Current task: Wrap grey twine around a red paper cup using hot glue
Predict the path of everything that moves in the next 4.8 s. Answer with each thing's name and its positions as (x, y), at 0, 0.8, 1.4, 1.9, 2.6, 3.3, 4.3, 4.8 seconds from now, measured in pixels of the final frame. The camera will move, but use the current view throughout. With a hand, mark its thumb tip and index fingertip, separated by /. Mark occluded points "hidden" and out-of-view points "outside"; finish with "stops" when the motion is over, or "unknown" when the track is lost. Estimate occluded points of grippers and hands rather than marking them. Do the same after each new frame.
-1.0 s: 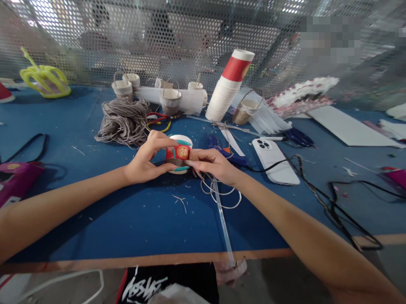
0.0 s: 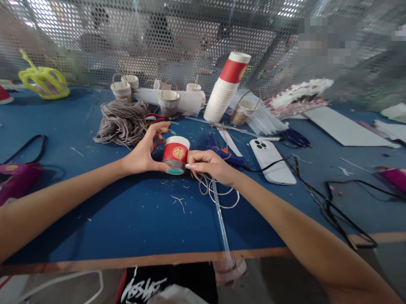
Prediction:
red and white paper cup: (176, 154) (170, 134) (132, 110) (142, 108) (138, 90) (167, 126) (167, 130) (163, 126)
blue hot glue gun: (221, 153) (221, 153) (221, 153) (221, 153) (221, 153) (221, 153) (223, 156) (254, 125)
grey twine strand: (195, 176) (184, 178) (185, 155) (173, 155) (189, 121) (196, 129) (191, 143) (193, 135)
left hand: (172, 171)/(168, 125) (170, 155)/(162, 119) (138, 126)/(124, 112) (142, 132)/(150, 116) (117, 91)/(145, 106) (169, 146)/(156, 116) (170, 148)/(157, 118) (166, 142)/(151, 115)
right hand: (186, 165)/(197, 173) (192, 161)/(196, 164) (231, 137)/(234, 131) (192, 167)/(191, 157) (223, 87)/(221, 97) (212, 109)/(215, 110) (227, 165)/(224, 147) (242, 132)/(245, 132)

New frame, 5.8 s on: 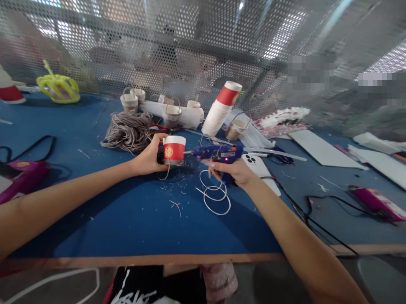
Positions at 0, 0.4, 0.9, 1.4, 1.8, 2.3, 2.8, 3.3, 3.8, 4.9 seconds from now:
blue hot glue gun: (219, 155) (212, 161) (209, 164) (209, 164) (209, 164) (211, 163) (211, 163) (212, 162) (213, 162) (216, 160)
grey twine strand: (166, 176) (168, 176) (168, 177) (168, 177) (169, 176) (166, 175) (164, 176) (162, 174) (159, 172) (153, 169)
left hand: (171, 166)/(168, 139) (171, 168)/(172, 140) (170, 167)/(172, 139) (170, 166)/(173, 139) (170, 166)/(176, 136) (171, 166)/(176, 135) (172, 168)/(175, 136) (171, 168)/(172, 137) (168, 166)/(168, 135) (168, 164)/(164, 132)
right hand: (206, 164)/(210, 168) (199, 170)/(204, 175) (198, 173)/(203, 179) (199, 173)/(204, 178) (200, 173)/(205, 179) (202, 172)/(207, 176) (202, 171)/(208, 176) (204, 171)/(209, 174) (206, 171)/(211, 173) (207, 170)/(213, 171)

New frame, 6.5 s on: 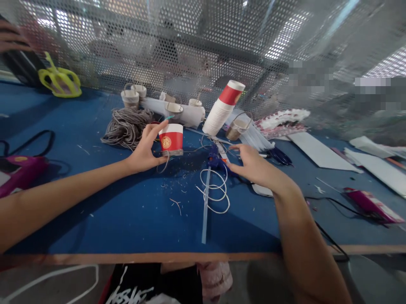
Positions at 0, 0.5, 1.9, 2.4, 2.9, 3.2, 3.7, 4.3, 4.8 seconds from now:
red and white paper cup: (172, 139) (167, 139) (177, 145) stops
grey twine strand: (164, 167) (172, 160) (190, 160) (190, 161) (189, 162) (189, 163) (189, 162) (191, 166) (192, 165)
left hand: (171, 157)/(167, 121) (171, 154)/(165, 119) (173, 162)/(173, 133) (170, 163)/(168, 147) (170, 161)/(167, 147) (170, 162)/(170, 146) (170, 161)/(168, 142) (169, 162)/(166, 138) (169, 162)/(165, 137)
right hand: (221, 162)/(227, 152) (169, 165)/(170, 168) (190, 151)/(196, 163) (190, 153)/(195, 164) (190, 154)/(194, 164) (189, 155)/(193, 166) (190, 160)/(194, 161) (200, 171)/(199, 163) (202, 169)/(201, 165)

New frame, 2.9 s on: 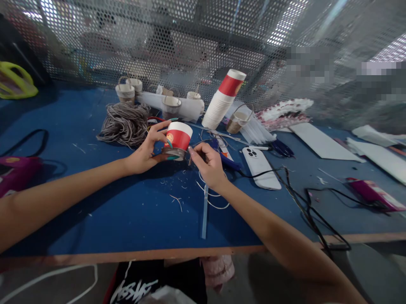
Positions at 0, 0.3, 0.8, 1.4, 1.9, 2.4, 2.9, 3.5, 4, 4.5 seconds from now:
left hand: (169, 157)/(166, 143) (169, 157)/(168, 141) (169, 157)/(166, 137) (168, 158)/(163, 133) stops
right hand: (189, 149)/(193, 160) (189, 150)/(193, 161) (189, 155)/(193, 156) (200, 166)/(199, 158) (202, 164)/(201, 159) (202, 165)/(198, 163) (201, 165)/(198, 166) stops

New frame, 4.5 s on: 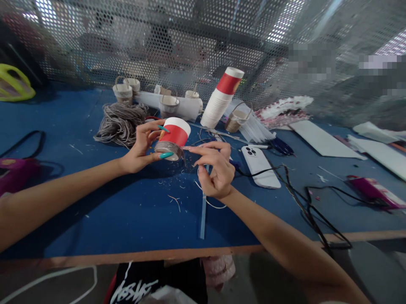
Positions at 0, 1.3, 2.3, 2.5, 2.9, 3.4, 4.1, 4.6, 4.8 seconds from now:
red and white paper cup: (174, 138) (173, 137) (169, 139) (170, 139) (168, 142) (168, 141) (176, 145) stops
grey twine strand: (185, 160) (184, 161) (179, 166) (179, 166) (177, 167) (177, 167) (173, 161) stops
left hand: (165, 157)/(158, 131) (165, 158)/(158, 131) (168, 161)/(155, 128) (168, 160)/(156, 128) (170, 163)/(158, 128) (170, 162)/(158, 128) (168, 167)/(163, 127) (170, 166)/(166, 123) (171, 166)/(169, 128)
right hand: (202, 164)/(197, 168) (202, 165)/(197, 167) (196, 170)/(190, 170) (196, 170)/(190, 169) (192, 171)/(187, 175) (193, 170)/(189, 173) (181, 170)/(193, 137) (178, 170)/(189, 141) (178, 171)/(186, 142)

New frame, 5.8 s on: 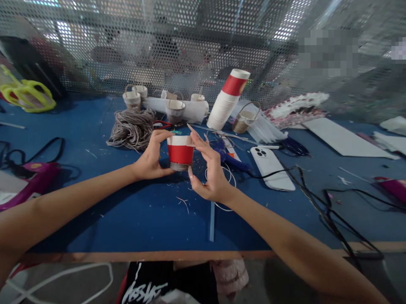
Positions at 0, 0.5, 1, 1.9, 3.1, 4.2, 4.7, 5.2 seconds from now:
grey twine strand: (180, 167) (180, 165) (178, 165) (178, 160) (174, 158) (176, 163) stops
left hand: (178, 170)/(173, 135) (177, 172)/(172, 139) (176, 173)/(171, 138) (173, 172)/(167, 134) (170, 170)/(164, 132) (174, 174)/(165, 131) stops
right hand: (189, 175)/(192, 148) (191, 172)/(194, 147) (193, 171)/(188, 163) (200, 175)/(200, 165) (202, 183)/(195, 179) (201, 185)/(198, 181) stops

